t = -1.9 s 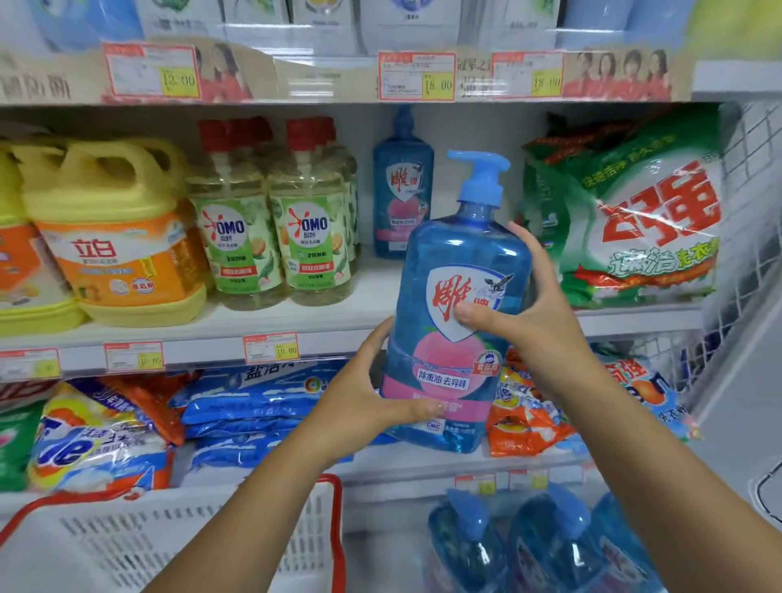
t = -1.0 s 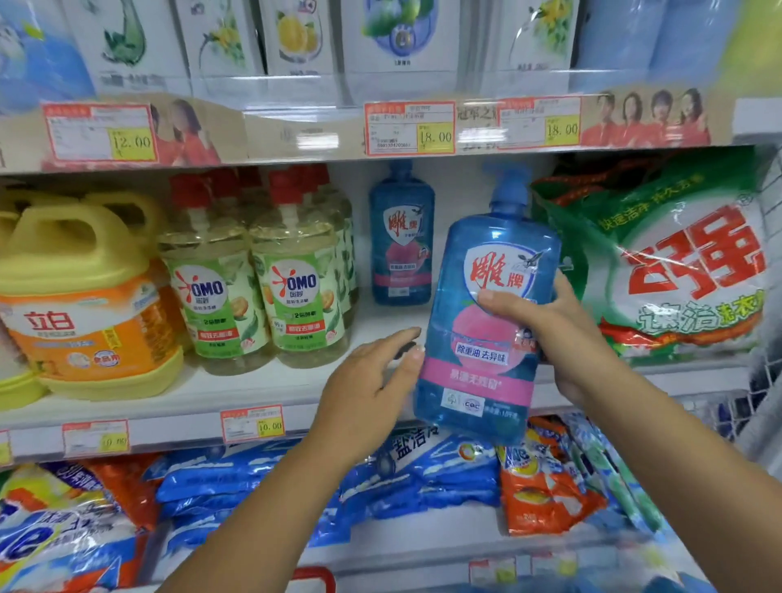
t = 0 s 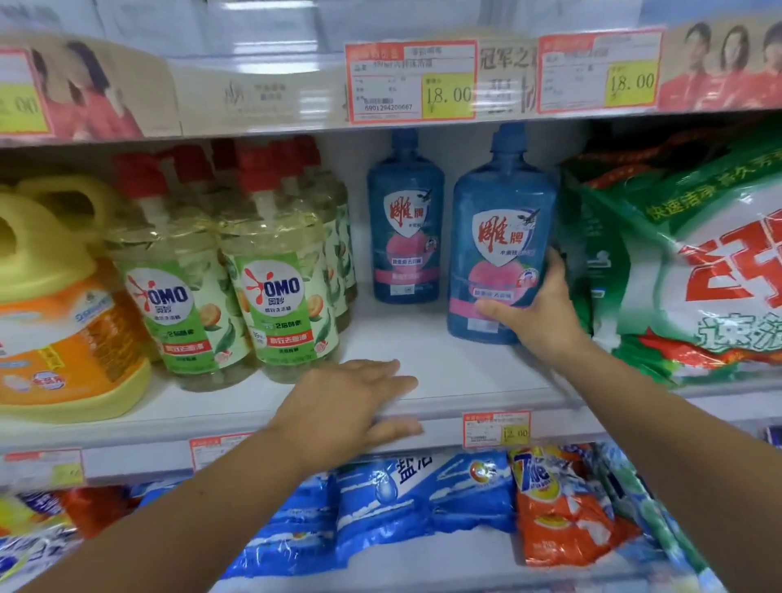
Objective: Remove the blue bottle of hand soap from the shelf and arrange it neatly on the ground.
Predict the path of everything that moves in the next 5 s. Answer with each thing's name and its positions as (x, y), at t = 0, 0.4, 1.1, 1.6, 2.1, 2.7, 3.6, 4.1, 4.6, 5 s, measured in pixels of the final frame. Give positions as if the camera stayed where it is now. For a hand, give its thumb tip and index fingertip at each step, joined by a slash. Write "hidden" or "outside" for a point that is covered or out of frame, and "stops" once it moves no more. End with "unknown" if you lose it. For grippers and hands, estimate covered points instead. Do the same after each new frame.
blue pump soap bottle: (501, 245) (491, 224) (487, 210) stops
blue pump soap bottle: (406, 225) (406, 225) (405, 221) (389, 229) (403, 253) (443, 439) outside outside (492, 547) (481, 555)
left hand: (418, 418)/(408, 384) (406, 419)/(393, 381) (407, 419)/(391, 384) (407, 420)/(391, 384) (409, 418)/(381, 383) (434, 563)/(413, 444) outside/(465, 537) outside/(441, 460) outside/(409, 479) outside/(436, 526)
right hand: (474, 308)/(531, 250) (483, 275)/(514, 238) (392, 264)/(429, 226) (370, 261)/(433, 214) (382, 274)/(433, 233) (418, 457)/(441, 381) (523, 514)/(578, 328) (587, 525)/(551, 345) (468, 477)/(580, 320) (487, 450)/(528, 338)

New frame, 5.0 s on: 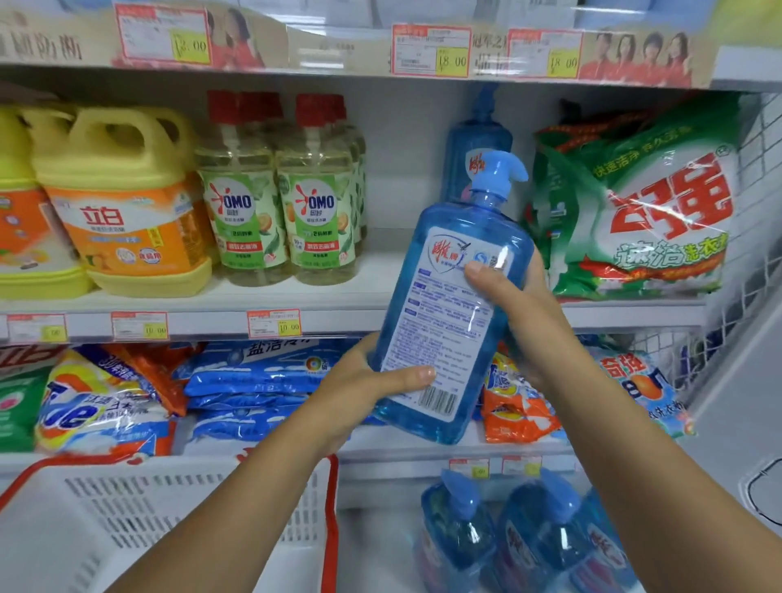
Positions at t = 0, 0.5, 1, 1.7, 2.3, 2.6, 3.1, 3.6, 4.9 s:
blue pump soap bottle: (452, 315) (464, 303) (481, 310) (466, 322) (445, 304) (439, 228) (424, 201) (428, 197) (418, 176)
left hand: (448, 386)/(426, 340) (453, 384)/(438, 326) (465, 377)/(428, 295) (463, 385)/(447, 336) (449, 359)/(429, 321) (450, 256)/(438, 243) (436, 245)/(420, 226) (408, 311)/(397, 264) (404, 313)/(385, 289)
right hand: (459, 268)/(491, 226) (489, 251)/(504, 216) (486, 270)/(499, 224) (478, 283)/(490, 240) (446, 320)/(460, 269) (437, 225)/(445, 204) (420, 216)/(437, 172) (407, 249)/(452, 193) (409, 215)/(446, 213)

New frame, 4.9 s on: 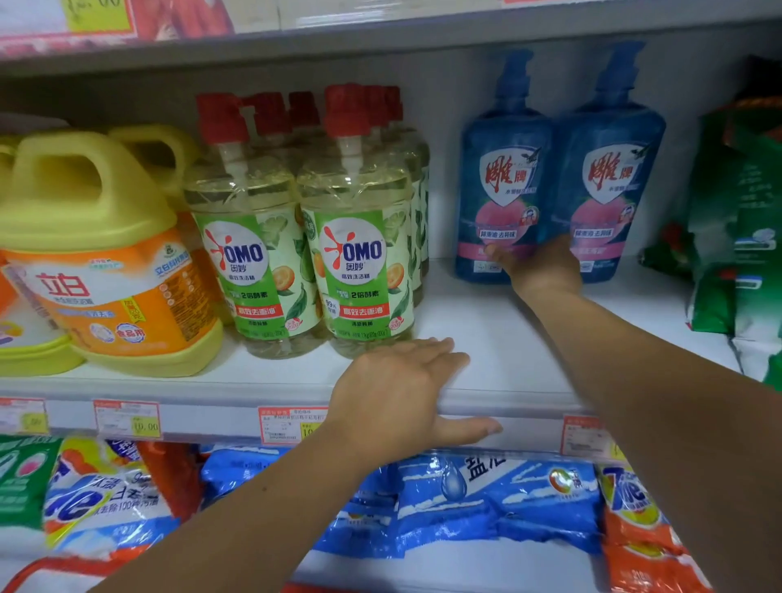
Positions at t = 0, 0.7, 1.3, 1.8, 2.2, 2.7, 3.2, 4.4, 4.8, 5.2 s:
blue pump soap bottle: (503, 190) (495, 204) stops
blue pump soap bottle: outside outside outside outside outside (546, 257) (541, 228) (497, 221) stops
left hand: (492, 422)/(458, 365) outside/(529, 592) outside outside (694, 462)/(630, 227) (545, 346)/(499, 255) (533, 371)/(502, 287) outside outside outside
right hand: (490, 246)/(544, 239) (651, 567)/(654, 553) outside outside/(755, 522) (737, 497)/outside (551, 340)/(569, 190) (530, 247)/(581, 179) outside outside outside

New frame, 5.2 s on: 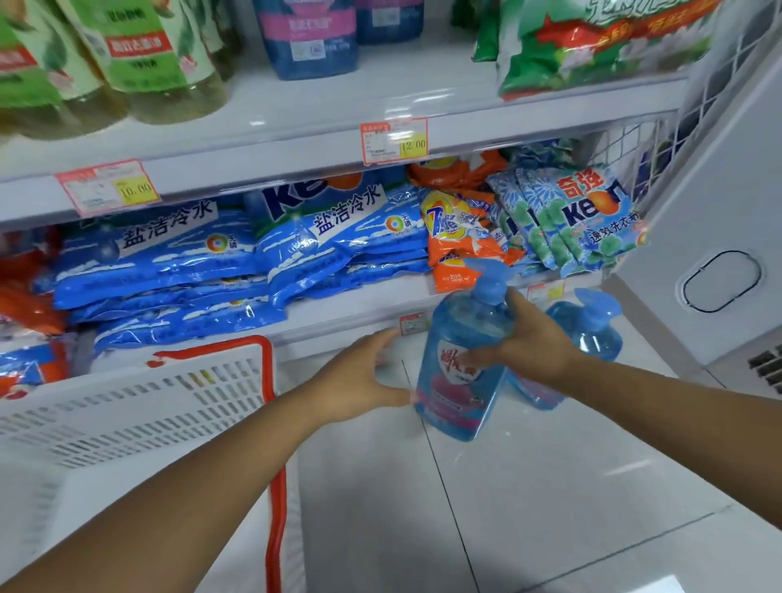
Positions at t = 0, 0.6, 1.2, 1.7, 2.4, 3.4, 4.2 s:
blue pump soap bottle: (464, 357) (477, 105) outside outside outside outside outside
blue pump soap bottle: (579, 342) (579, 342) (579, 342) (579, 342) (579, 342) (579, 342) (487, 308)
left hand: (421, 396)/(406, 323) (443, 267)/(412, 172) (434, 61)/outside (428, 17)/outside (381, 122)/(359, 61) (488, 351)/(496, 324) (472, 365)/(460, 287)
right hand: (459, 360)/(474, 304) (460, 211)/(489, 60) outside outside outside (584, 321)/(624, 277) (498, 304)/(484, 231)

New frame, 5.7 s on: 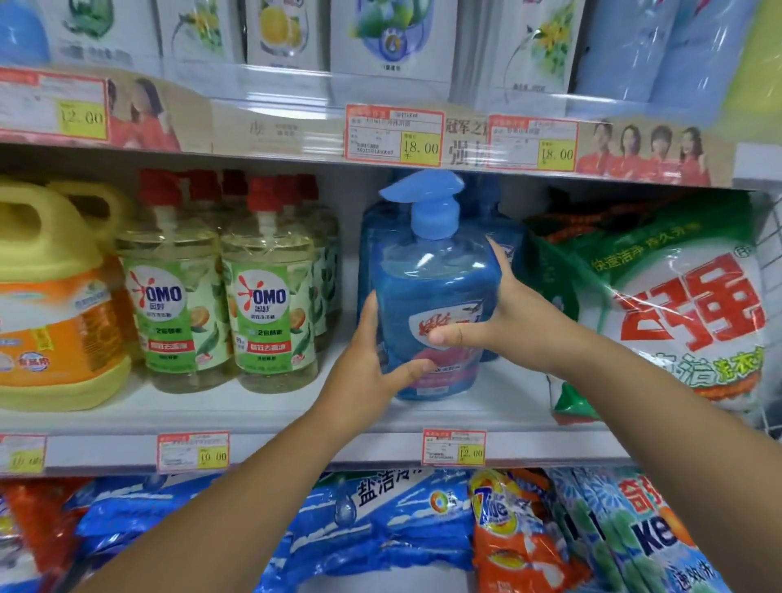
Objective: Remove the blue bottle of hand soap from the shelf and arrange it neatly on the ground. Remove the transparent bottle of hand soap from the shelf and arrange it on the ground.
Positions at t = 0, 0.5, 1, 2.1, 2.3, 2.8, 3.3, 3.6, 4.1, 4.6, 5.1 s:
blue pump soap bottle: (435, 308) (448, 306) (455, 301) (448, 305) stops
clear OMO bottle with red pump: (269, 300) (269, 300) (269, 300) (237, 317) (285, 304) (389, 491) (440, 509) (451, 530) (426, 504) (426, 513) outside
left hand: (432, 361)/(398, 290) (439, 371)/(393, 295) (436, 364)/(397, 300) (214, 454)/(174, 354) (225, 479)/(187, 356) outside/(353, 498) outside/(387, 507) outside/(374, 468) outside/(367, 494) outside/(365, 479) outside/(363, 558)
right hand: (431, 336)/(449, 237) (436, 329)/(467, 275) (436, 340)/(472, 294) (167, 338)/(254, 235) (213, 304)/(331, 216) (367, 473)/(436, 376) (475, 451)/(484, 395) (497, 445)/(498, 392) (458, 419)/(482, 377) (456, 445)/(465, 390) (439, 568)/(458, 505)

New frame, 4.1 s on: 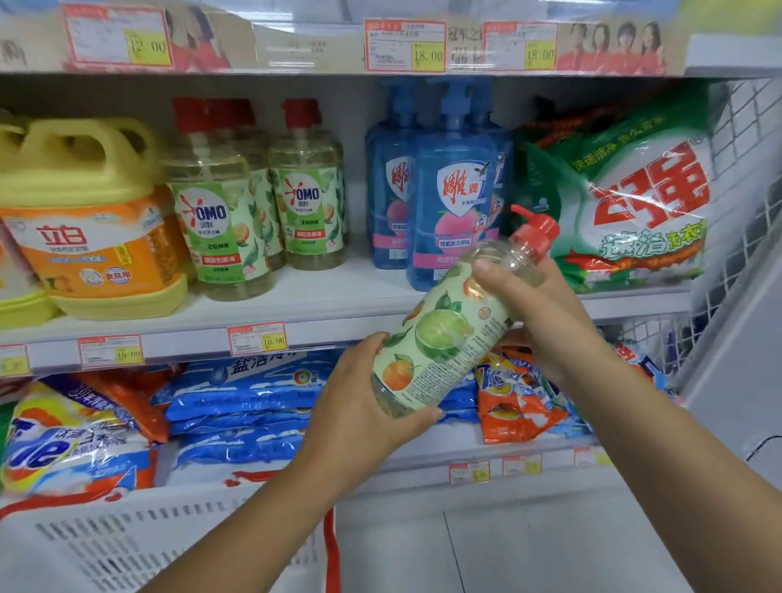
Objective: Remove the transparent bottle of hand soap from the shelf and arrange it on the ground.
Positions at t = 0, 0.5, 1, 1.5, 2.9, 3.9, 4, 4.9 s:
clear OMO bottle with red pump: (450, 330) (450, 332) (450, 414) (491, 520) hidden hidden (484, 513) (484, 513)
clear OMO bottle with red pump: (217, 214) (217, 214) (217, 214) (217, 214) (217, 217) (279, 285) (303, 312) (430, 351)
left hand: (441, 413)/(405, 337) (442, 423)/(401, 330) (425, 498)/(399, 398) (370, 539)/(368, 477) (232, 331)/(220, 295) (283, 393)/(276, 322) (302, 421)/(305, 353) (432, 452)/(394, 344)
right hand: (469, 270)/(483, 251) (469, 287)/(470, 262) (459, 381)/(468, 348) (473, 516)/(493, 469) (205, 230)/(252, 180) (225, 285)/(279, 243) (255, 325)/(305, 273) (430, 298)/(442, 262)

